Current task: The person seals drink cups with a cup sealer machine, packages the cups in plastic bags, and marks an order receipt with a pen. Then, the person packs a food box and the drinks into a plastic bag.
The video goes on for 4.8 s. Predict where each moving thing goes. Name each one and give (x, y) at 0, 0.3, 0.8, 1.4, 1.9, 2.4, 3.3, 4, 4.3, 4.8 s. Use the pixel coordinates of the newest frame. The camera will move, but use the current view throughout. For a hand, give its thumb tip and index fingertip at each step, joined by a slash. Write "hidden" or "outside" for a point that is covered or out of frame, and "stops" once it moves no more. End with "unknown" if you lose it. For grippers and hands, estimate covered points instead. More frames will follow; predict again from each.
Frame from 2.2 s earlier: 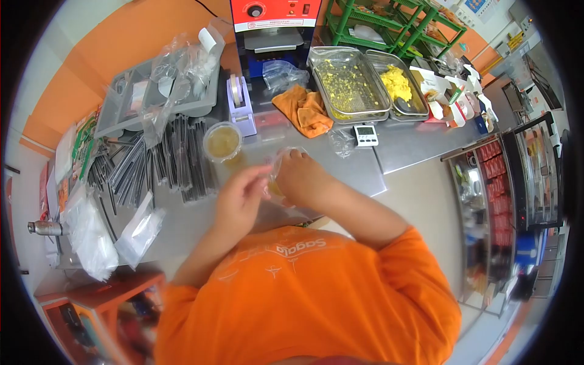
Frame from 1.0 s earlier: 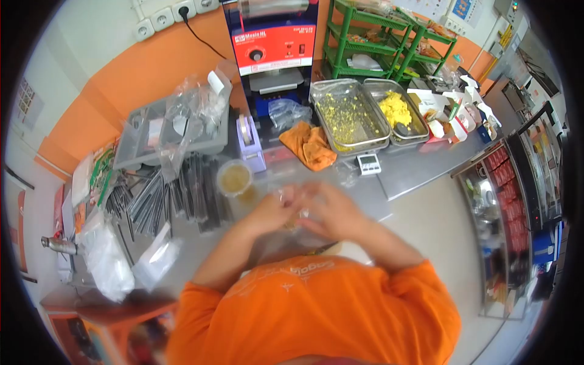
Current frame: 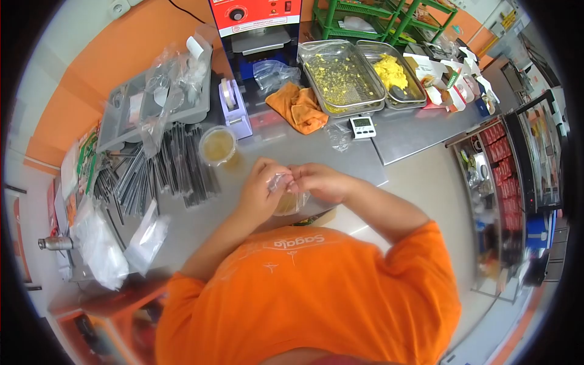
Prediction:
sealed plastic cup of tea: (288, 201) (294, 202) (298, 201) (291, 194) (285, 130) stops
clear plastic cup bag: (287, 193) (291, 194) (299, 193) (291, 193) (285, 129) stops
clear plastic cup bag: hidden hidden hidden hidden hidden (147, 226) (98, 232) (182, 251) (227, 252) (303, 209)
flat pack of clear bags: (148, 238) (148, 238) (148, 238) (148, 238) (148, 238) (143, 238) (132, 237) (110, 135) stops
left hand: (285, 179)/(285, 173) (290, 182)/(292, 178) (292, 183)/(297, 179) (262, 190)/(265, 181) (274, 145)/(256, 134) (162, 248)/(134, 222) (130, 248)/(117, 238) (140, 217)/(190, 198) (161, 218)/(212, 221) (287, 217)/(286, 207)
right hand: (290, 190)/(280, 188) (294, 198)/(289, 195) (302, 206)/(302, 199) (330, 208)/(325, 191) (278, 157)/(291, 134) (152, 224)/(156, 219) (101, 215)/(102, 215) (194, 239)/(186, 225) (249, 237)/(237, 212) (362, 178)/(367, 165)

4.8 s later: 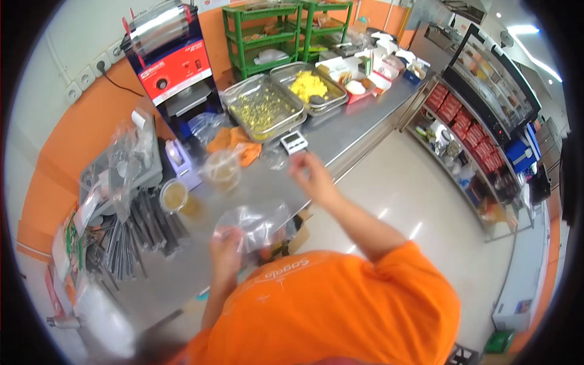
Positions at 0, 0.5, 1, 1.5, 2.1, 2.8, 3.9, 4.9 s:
clear plastic cup bag: (253, 224) (286, 189) (308, 200) (292, 189) (315, 189) (309, 195) (293, 204) (285, 201)
left hand: (241, 234)/(238, 227) (289, 209)/(283, 207) (293, 207)/(294, 206) (282, 215)/(280, 212) (297, 218)/(290, 210) (292, 211)/(293, 210) (280, 213)/(277, 208) (270, 208)/(269, 204)
right hand: (289, 178)/(290, 166) (294, 207)/(294, 202) (305, 206)/(305, 201) (320, 189)/(319, 183) (315, 210)/(318, 206) (315, 208)/(317, 202) (296, 197)/(295, 192) (295, 206)/(294, 198)

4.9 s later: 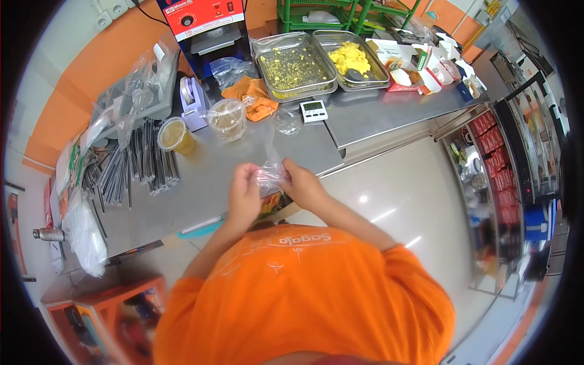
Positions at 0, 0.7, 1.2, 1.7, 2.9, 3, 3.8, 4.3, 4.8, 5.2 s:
sealed plastic cup of tea: (175, 136) (175, 136) (175, 136) (175, 136) (187, 159) (186, 162) (186, 162) (186, 162) (186, 161) (190, 169)
clear plastic cup bag: (271, 174) (271, 166) (266, 179) (213, 181) (196, 173) (198, 171) (180, 155) (164, 157) (179, 153) (184, 167)
left hand: (256, 175)/(257, 170) (242, 166)/(244, 162) (251, 192)/(254, 189) (206, 186)/(209, 185) (186, 176)/(186, 169) (185, 173)/(183, 166) (164, 158)/(165, 157) (153, 153)/(149, 152) (174, 136)/(183, 127) (190, 155)/(186, 151)
right hand: (285, 181)/(286, 172) (298, 164)/(298, 158) (285, 166)/(282, 168) (219, 198)/(215, 191) (198, 163)/(197, 137) (213, 161)/(219, 144) (191, 171)/(186, 156) (196, 182)/(188, 158) (180, 131)/(185, 127) (192, 166)/(181, 155)

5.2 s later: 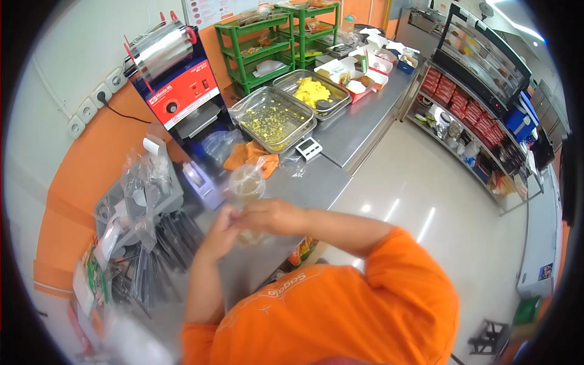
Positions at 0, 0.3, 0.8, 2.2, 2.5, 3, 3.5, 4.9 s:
printed paper order receipt: hidden hidden (481, 27) (481, 27) (481, 27) (481, 27) (472, 25) (412, 58)
left hand: (242, 222)/(236, 220) (239, 230)/(238, 225) (227, 226)/(226, 223) (335, 142)/(317, 138) (421, 88)/(421, 87) (457, 66)/(457, 65) (456, 40)/(452, 34) (411, 65)/(406, 69)
right hand: (254, 227)/(242, 221) (233, 211)/(232, 207) (232, 227)/(230, 230) (432, 172)/(427, 173) (466, 110)/(463, 109) (474, 46)/(474, 45) (469, 29)/(470, 27) (386, 35)/(382, 30)

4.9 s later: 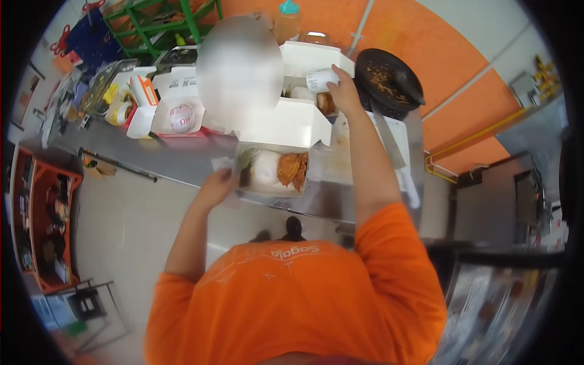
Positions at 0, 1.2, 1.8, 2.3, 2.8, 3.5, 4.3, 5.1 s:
printed paper order receipt: (222, 166) (61, 208) (49, 151) (55, 134) (65, 112) (101, 135) (55, 149) (33, 169)
blue food box with chicken and rice: (272, 169) (101, 189) (61, 144) (69, 130) stops
left hand: (235, 177)/(232, 171) (83, 205)/(86, 204) (55, 155)/(56, 159) (47, 142)/(51, 136) (65, 116)/(68, 111) (120, 145)/(126, 148) (71, 158)/(74, 150) (34, 176)/(36, 173)
right hand: (333, 84)/(337, 68) (117, 198)/(125, 179) (65, 147)/(72, 137) (76, 134)/(80, 131) (156, 172)/(164, 170) (132, 97)/(132, 88) (84, 127)/(85, 115) (44, 163)/(44, 162)

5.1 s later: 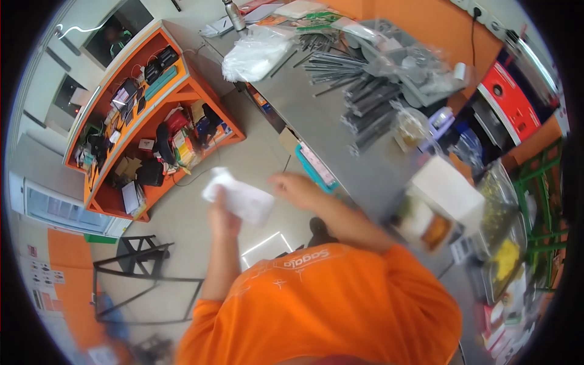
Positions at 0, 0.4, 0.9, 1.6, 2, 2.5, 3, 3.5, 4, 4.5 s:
printed paper order receipt: (240, 196) (191, 182) (158, 141) (128, 96) (117, 108) (120, 212) (271, 220) (365, 174) (373, 163) (373, 163)
black pen: hidden (223, 24) (223, 24) (200, 22) (186, 22) (118, 181) (227, 255) (360, 195) (372, 184) (374, 191)
left hand: (218, 188)/(228, 182) (178, 174)/(183, 174) (150, 137)/(152, 138) (123, 95)/(126, 96) (111, 109)/(114, 109) (115, 211)/(115, 217) (262, 203)/(275, 218) (350, 170)/(368, 157) (350, 169)/(374, 148) (352, 169)/(374, 146)
right hand: (280, 187)/(278, 178) (310, 86)/(317, 77) (201, 76)/(200, 74) (227, 28)/(233, 29) (186, 30)/(187, 30) (122, 197)/(126, 199) (237, 237)/(254, 240) (362, 187)/(374, 185) (376, 167)/(374, 169) (373, 166)/(369, 174)

